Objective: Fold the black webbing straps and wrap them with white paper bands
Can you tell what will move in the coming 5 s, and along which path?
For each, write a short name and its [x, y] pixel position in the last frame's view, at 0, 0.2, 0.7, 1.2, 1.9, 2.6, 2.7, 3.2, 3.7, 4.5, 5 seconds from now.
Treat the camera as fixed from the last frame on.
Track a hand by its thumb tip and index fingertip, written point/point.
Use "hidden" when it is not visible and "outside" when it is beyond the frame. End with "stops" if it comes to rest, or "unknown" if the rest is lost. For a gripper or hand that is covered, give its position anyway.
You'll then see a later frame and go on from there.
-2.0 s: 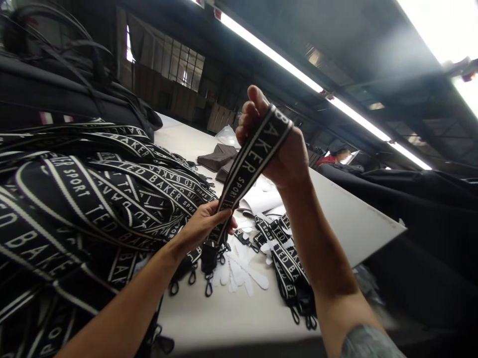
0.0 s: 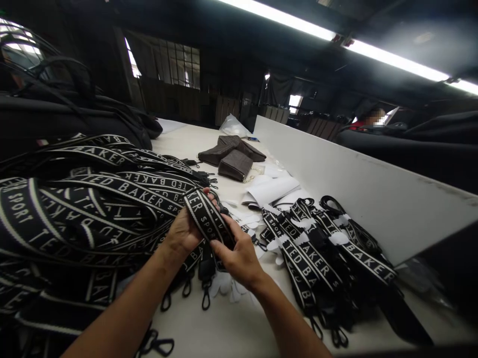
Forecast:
black lettered webbing strap: [207, 227] [214, 227] [205, 226] [227, 217] [233, 228] [254, 249] [252, 245] [194, 199] [207, 204] [208, 201] [217, 224]
white paper band: hidden hidden hidden hidden hidden hidden hidden hidden hidden [233, 244] [245, 213]
left hand: [205, 198]/[208, 191] [209, 202]/[213, 194] [201, 198]/[205, 188] [226, 206]/[238, 211] [247, 222]/[243, 224] [261, 236]/[262, 236] [259, 235]/[261, 239] [198, 188]/[196, 190] [212, 195]/[210, 197] [212, 195]/[211, 195] [227, 207]/[232, 214]
right hand: [212, 243]/[217, 214] [217, 236]/[222, 211] [206, 244]/[210, 235] [224, 226]/[229, 208] [240, 214]/[235, 206] [273, 206]/[263, 214] [282, 205]/[267, 213] [242, 245]/[244, 246] [239, 275]/[238, 274] [238, 253]/[232, 236] [253, 212]/[258, 205]

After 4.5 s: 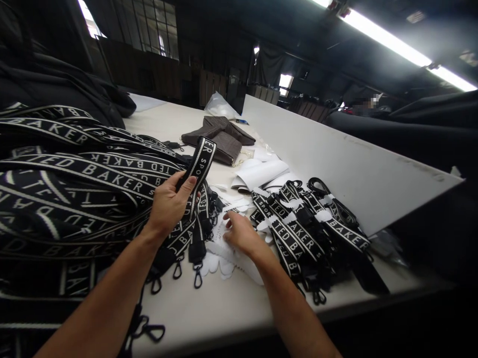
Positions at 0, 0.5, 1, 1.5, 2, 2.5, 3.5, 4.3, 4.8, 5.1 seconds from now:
black lettered webbing strap: [194, 184] [205, 207] [222, 214] [217, 205] [213, 208] [212, 228] [211, 232] [216, 235] [212, 237] [212, 238]
white paper band: [223, 227] [235, 195] [224, 183] [211, 186] [220, 215] [222, 205] [218, 207] [227, 209] [222, 208] [219, 211]
left hand: [198, 178]/[197, 178] [215, 189]/[221, 197] [234, 204]/[232, 195] [226, 200]/[222, 195] [220, 202]/[222, 197] [223, 213]/[226, 215] [221, 204]/[217, 208] [224, 210]/[229, 212] [223, 205]/[222, 206] [221, 206]/[222, 208]
right hand: [228, 235]/[222, 219] [243, 194]/[249, 187] [232, 203]/[238, 194] [228, 204]/[228, 206] [221, 211]/[217, 207] [226, 208]/[225, 210] [219, 209]/[223, 214] [225, 209]/[227, 209] [220, 210]/[226, 211] [219, 210]/[225, 212]

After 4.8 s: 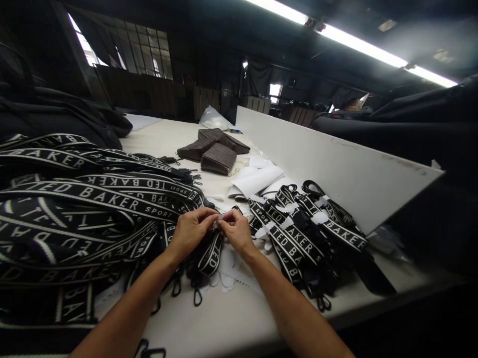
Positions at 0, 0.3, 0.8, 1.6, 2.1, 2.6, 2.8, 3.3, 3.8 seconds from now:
black lettered webbing strap: [211, 249] [210, 249] [212, 250] [217, 241] [208, 235] [221, 233] [247, 217] [337, 201] [294, 209]
white paper band: [219, 218] [215, 221] [216, 226] [214, 217] [207, 212] [218, 210] [245, 195] [322, 189] hidden
left hand: [219, 215]/[219, 217] [217, 216]/[218, 218] [219, 224]/[216, 226] [215, 210]/[210, 213] [211, 205]/[202, 207] [212, 207]/[205, 202] [205, 203]/[198, 200] [200, 203]/[196, 201] [170, 193]/[168, 196]
right hand: [216, 220]/[223, 221] [215, 221]/[222, 222] [214, 224]/[219, 226] [217, 214]/[221, 225] [214, 213]/[221, 224] [216, 209]/[215, 217] [249, 195]/[247, 202] [333, 183]/[321, 192] [284, 196]/[278, 192]

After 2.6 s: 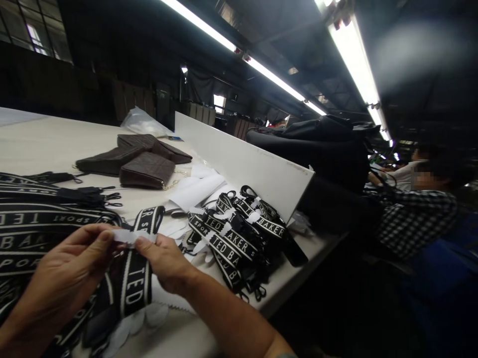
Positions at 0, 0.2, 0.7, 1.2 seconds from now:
black lettered webbing strap: [139, 264] [173, 236] [252, 203] [227, 216]
white paper band: [133, 237] [169, 212] [241, 195] hidden
left hand: [119, 236]/[112, 230] [107, 233]/[97, 231] [98, 235]/[93, 233] [36, 232]/[36, 236]
right hand: [128, 237]/[131, 246] [172, 212]/[174, 219] [246, 189]/[243, 197] [216, 206]/[212, 202]

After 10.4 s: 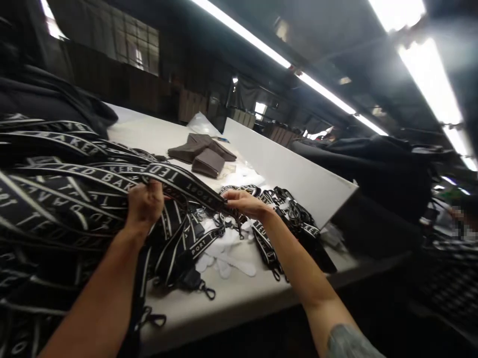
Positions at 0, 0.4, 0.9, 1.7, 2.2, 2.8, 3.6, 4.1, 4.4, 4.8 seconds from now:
black lettered webbing strap: [183, 184] [169, 208] [201, 181] [234, 104] [232, 120] [256, 146] [257, 161] [311, 206] [303, 243] [281, 258]
right hand: [221, 204]/[220, 204] [195, 250]/[183, 231] [194, 161]/[186, 165] [292, 36]/outside [289, 39]/outside [298, 49]/[291, 44] [352, 104]/[332, 108] [438, 203]/[426, 194] [405, 283]/[387, 265] [340, 289]/[326, 279]

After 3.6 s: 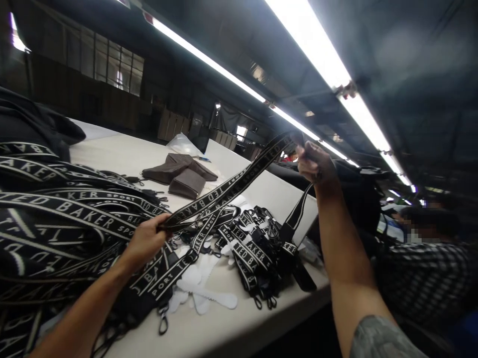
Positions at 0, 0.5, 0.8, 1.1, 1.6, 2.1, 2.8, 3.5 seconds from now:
black lettered webbing strap: [235, 185] [285, 225] [282, 263] [262, 282] [235, 258] [217, 291] [208, 346] [218, 345]
left hand: [178, 229]/[180, 222] [198, 246]/[199, 244] [202, 256]/[202, 247] [207, 278]/[204, 270] unknown
right hand: [307, 142]/[294, 143] [377, 216]/[369, 209] [370, 292]/[355, 276] [321, 308]/[308, 299] [305, 305]/[282, 301] outside/[272, 351] outside/[202, 336] outside/[218, 322]

